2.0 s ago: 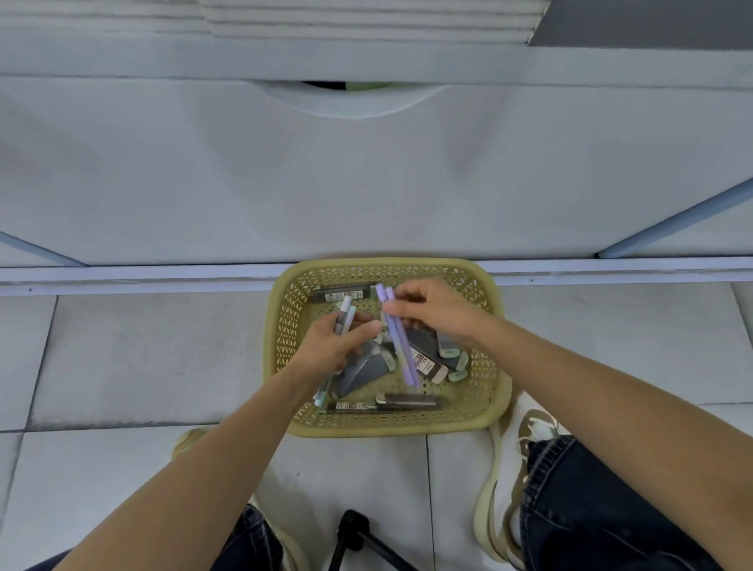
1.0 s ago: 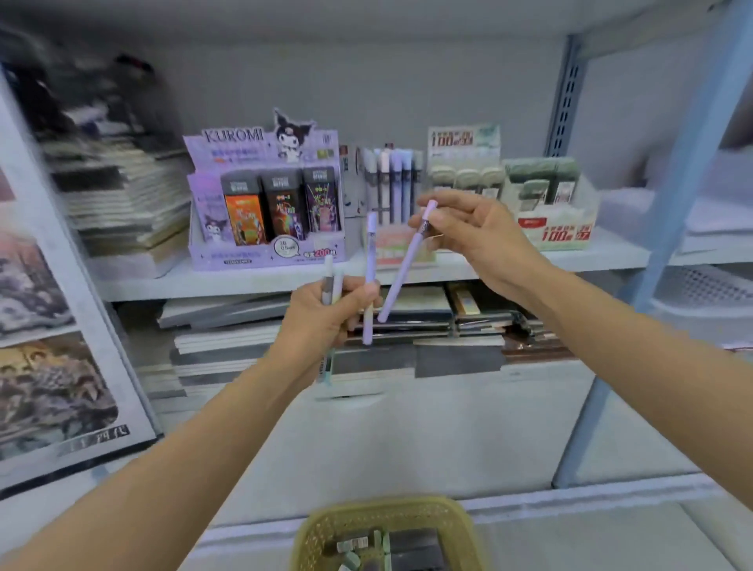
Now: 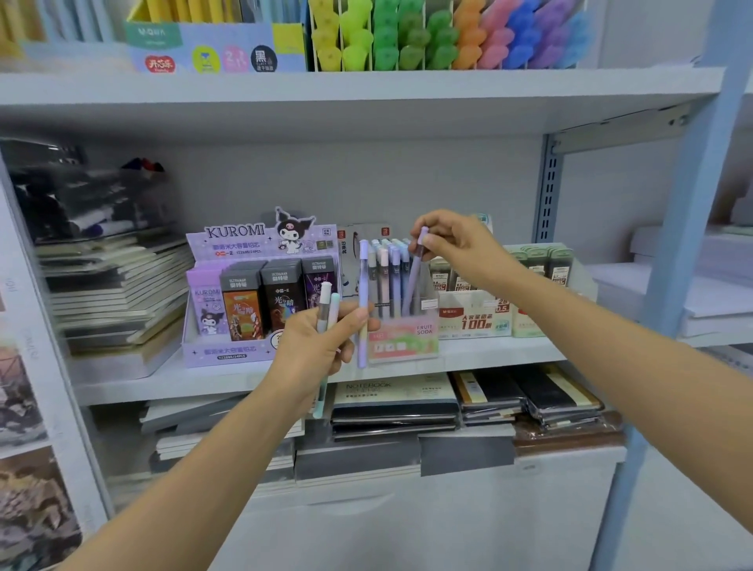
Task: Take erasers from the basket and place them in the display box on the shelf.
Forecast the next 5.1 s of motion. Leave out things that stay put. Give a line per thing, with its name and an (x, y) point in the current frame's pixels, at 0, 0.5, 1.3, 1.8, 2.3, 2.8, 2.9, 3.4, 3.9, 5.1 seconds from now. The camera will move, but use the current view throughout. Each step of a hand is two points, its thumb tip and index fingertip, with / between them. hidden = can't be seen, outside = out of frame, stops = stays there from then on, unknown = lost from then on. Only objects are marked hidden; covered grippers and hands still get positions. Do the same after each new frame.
purple pen: (414, 271) (409, 283) (422, 285) stops
purple pen: (364, 304) (373, 304) (456, 247) (431, 272) (438, 284) (438, 284) (438, 284) (438, 284) (438, 284) hidden
pastel blue and yellow pen: (327, 353) (333, 352) (362, 342) (364, 337) (374, 342) (403, 286) (377, 299) (395, 343) (448, 244) (422, 287)
grey pen with white cap: (321, 332) (327, 332) (352, 330) (356, 332) (362, 340) (328, 332) (312, 327) (333, 319) (348, 319) (370, 313)
left hand: (360, 311)/(368, 312) (370, 313)/(376, 317) (368, 299)/(391, 307) (372, 317)/(390, 304) (384, 318)/(397, 321) (363, 314)/(370, 325) (352, 305)/(356, 319) (389, 319)/(373, 307) (348, 308)/(375, 308) (368, 322)/(367, 315)
right hand: (423, 238)/(412, 236) (410, 257)/(402, 249) (458, 220)/(450, 215) (424, 251)/(422, 235) (418, 238)/(419, 231) (440, 261)/(438, 250) (436, 292)/(429, 278) (408, 293)/(398, 297) (475, 209)/(468, 209) (421, 252)/(422, 228)

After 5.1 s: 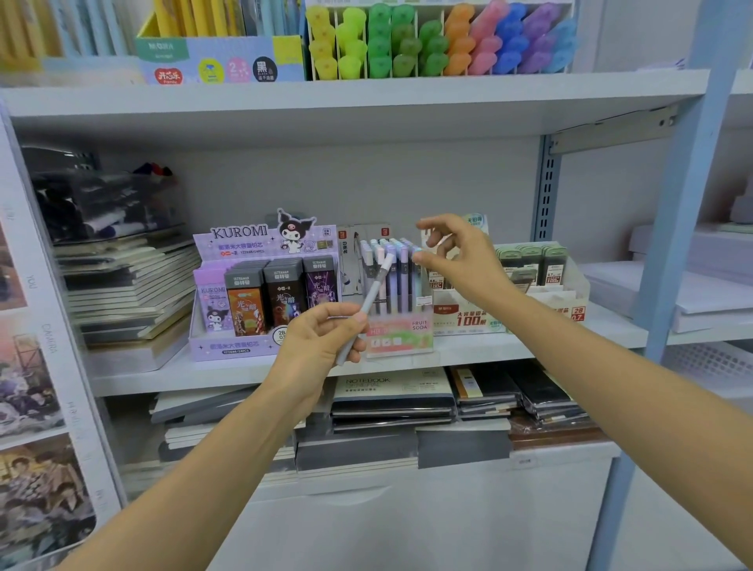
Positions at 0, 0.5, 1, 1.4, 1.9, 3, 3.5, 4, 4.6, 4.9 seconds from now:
grey pen with white cap: (366, 308) (392, 294) (424, 247) (417, 273) (407, 278) hidden hidden hidden hidden hidden
left hand: (364, 317)/(363, 311) (378, 327)/(374, 315) (384, 343)/(381, 286) (384, 345)/(383, 283) (388, 346)/(383, 284) outside outside outside outside outside
right hand: (415, 251)/(416, 228) (407, 272)/(404, 257) (442, 214)/(436, 196) (424, 245)/(414, 232) (407, 257)/(404, 241) outside outside outside outside outside

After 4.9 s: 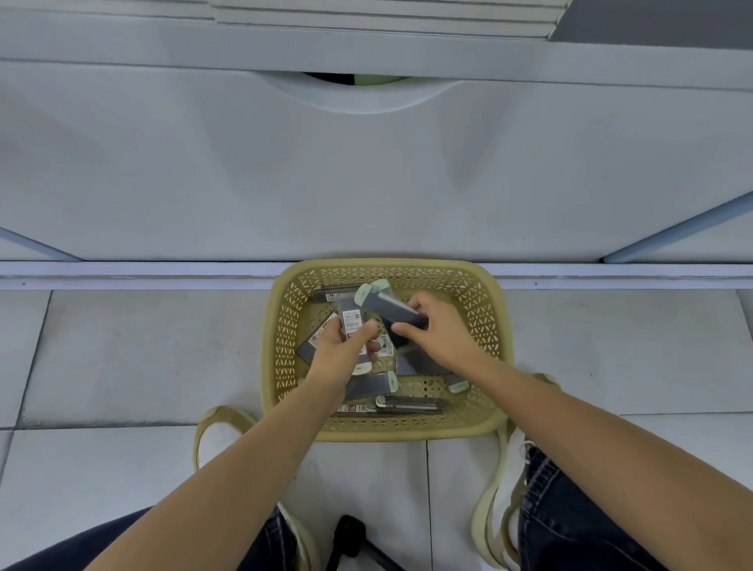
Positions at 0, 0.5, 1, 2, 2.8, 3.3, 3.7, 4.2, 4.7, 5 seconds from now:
lead refill case with cream cap: (354, 336) (359, 339) (361, 343) (438, 273) hidden hidden hidden hidden hidden hidden
lead refill case with green cap: (387, 308) (344, 320) (343, 344) (402, 283) hidden hidden hidden hidden hidden hidden
lead refill case with green cap: (399, 304) (364, 315) (365, 337) (444, 261) hidden hidden hidden hidden hidden hidden
lead refill case with green cap: hidden hidden (416, 327) (483, 261) hidden hidden hidden hidden hidden hidden
left hand: (375, 323)/(369, 323) (356, 302)/(363, 298) (354, 324)/(361, 325) (450, 240)/(458, 235) unknown
right hand: (393, 324)/(406, 316) (379, 336)/(377, 321) (402, 327)/(428, 301) (486, 219)/(494, 218) unknown

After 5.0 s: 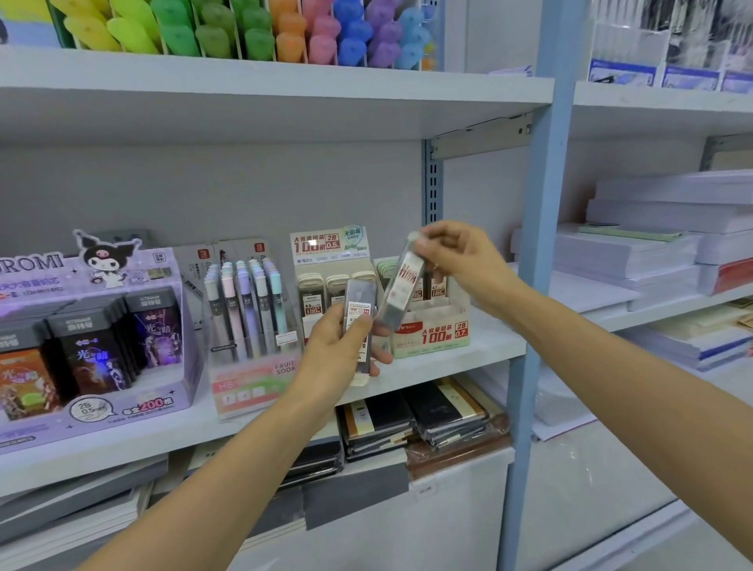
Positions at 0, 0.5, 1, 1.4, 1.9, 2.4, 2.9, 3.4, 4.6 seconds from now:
lead refill case with cream cap: (360, 326) (350, 332) (352, 334) (331, 324) (352, 285) (335, 278) (334, 293) (314, 321) hidden
lead refill case with green cap: (402, 283) (426, 275) (416, 281) (416, 281) (416, 281) (416, 281) (416, 281) (416, 281) hidden
left hand: (366, 310)/(377, 304) (357, 317)/(365, 311) (368, 345)/(369, 322) (332, 329)/(310, 311) (319, 369)/(316, 332) (276, 379)/(289, 329) (276, 379)/(290, 330) (224, 522)/(238, 497) outside
right hand: (415, 245)/(414, 247) (431, 242)/(428, 241) (401, 246)/(394, 236) (368, 329)/(361, 321) (367, 257)/(370, 252) (345, 253)/(343, 245) (339, 269)/(339, 265) (240, 431)/(242, 437) outside

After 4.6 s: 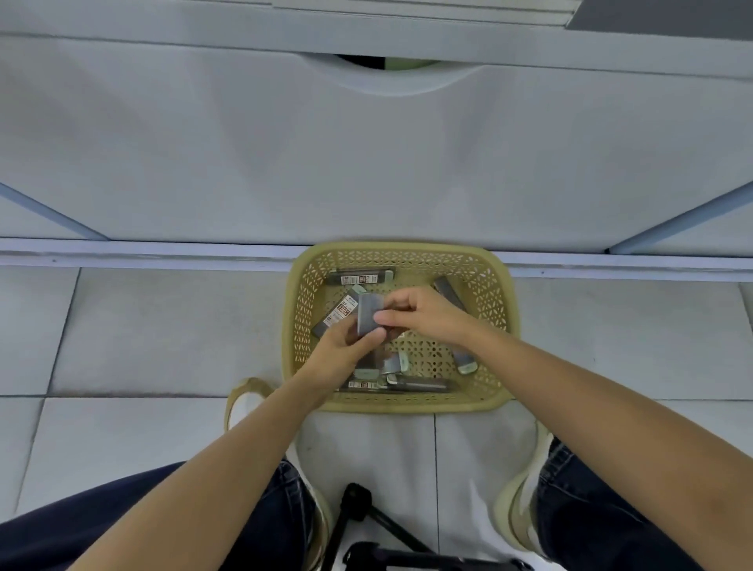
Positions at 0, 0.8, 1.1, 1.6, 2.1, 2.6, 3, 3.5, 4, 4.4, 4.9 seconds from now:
lead refill case with green cap: (369, 332) (313, 326) (315, 325) (330, 327) (299, 321) (301, 313) (326, 289) (365, 255) (312, 262) (317, 234) (353, 259)
lead refill case with green cap: hidden (429, 360) (421, 347) (344, 313) (312, 308) (314, 301) (342, 266) (394, 250) (368, 257) (390, 243) (406, 245)
lead refill case with green cap: hidden (369, 347) (369, 347) (369, 347) (365, 350) (366, 323) (377, 271) (455, 258) (432, 291) (421, 310) (439, 254)
left hand: (383, 333)/(384, 327) (324, 326)/(331, 326) (324, 326)/(331, 326) (358, 334)/(354, 330) (321, 323)/(322, 326) (321, 315)/(321, 309) (351, 282)/(363, 279) (403, 279)/(393, 268) (366, 261)/(362, 272) (374, 231)/(369, 232) (404, 255)/(394, 267)
right hand: (375, 317)/(372, 321) (407, 355)/(403, 332) (390, 342)/(400, 333) (349, 302)/(348, 297) (367, 357)/(378, 316) (361, 298)/(361, 302) (388, 252)/(379, 232) (444, 196)/(431, 197) (409, 269)/(389, 235) (422, 261)/(408, 267) (451, 204)/(439, 220)

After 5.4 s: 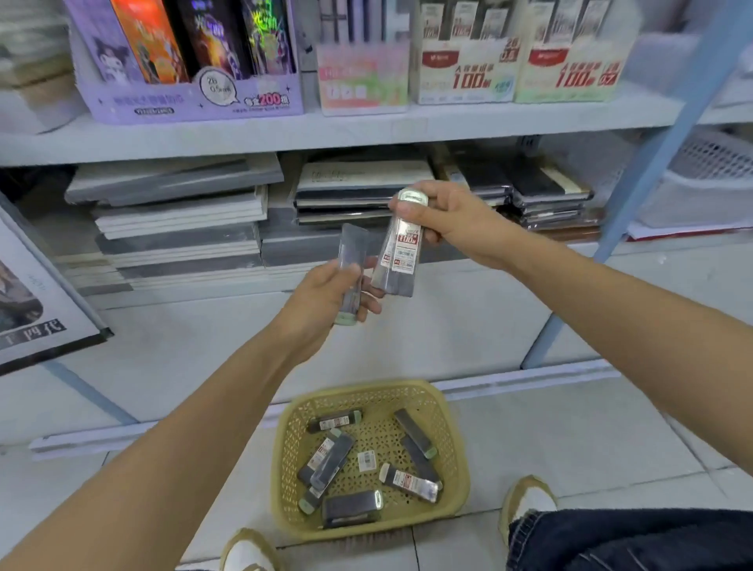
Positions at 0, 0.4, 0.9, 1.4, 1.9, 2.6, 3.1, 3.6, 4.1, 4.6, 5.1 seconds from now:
lead refill case with green cap: (351, 274) (440, 182) (508, 9) outside outside outside outside (606, 1) (586, 22) hidden hidden
lead refill case with green cap: (392, 247) (478, 190) outside outside outside outside outside outside hidden hidden hidden
lead refill case with green cap: (405, 244) (501, 186) outside outside (572, 13) (570, 14) (570, 14) (570, 14) (570, 14) hidden hidden
left hand: (356, 265)/(375, 271) (455, 168)/(448, 195) (493, 46)/outside outside (503, 9)/outside (569, 28)/outside (542, 99)/(581, 3) (531, 109)/(563, 13) (333, 343)/(343, 327) (290, 496)/(292, 457) (302, 468)/(304, 437)
right hand: (396, 208)/(391, 215) (491, 134)/(469, 142) outside outside outside outside outside outside (360, 262)/(352, 264) (355, 486)/(355, 474) (354, 504)/(356, 508)

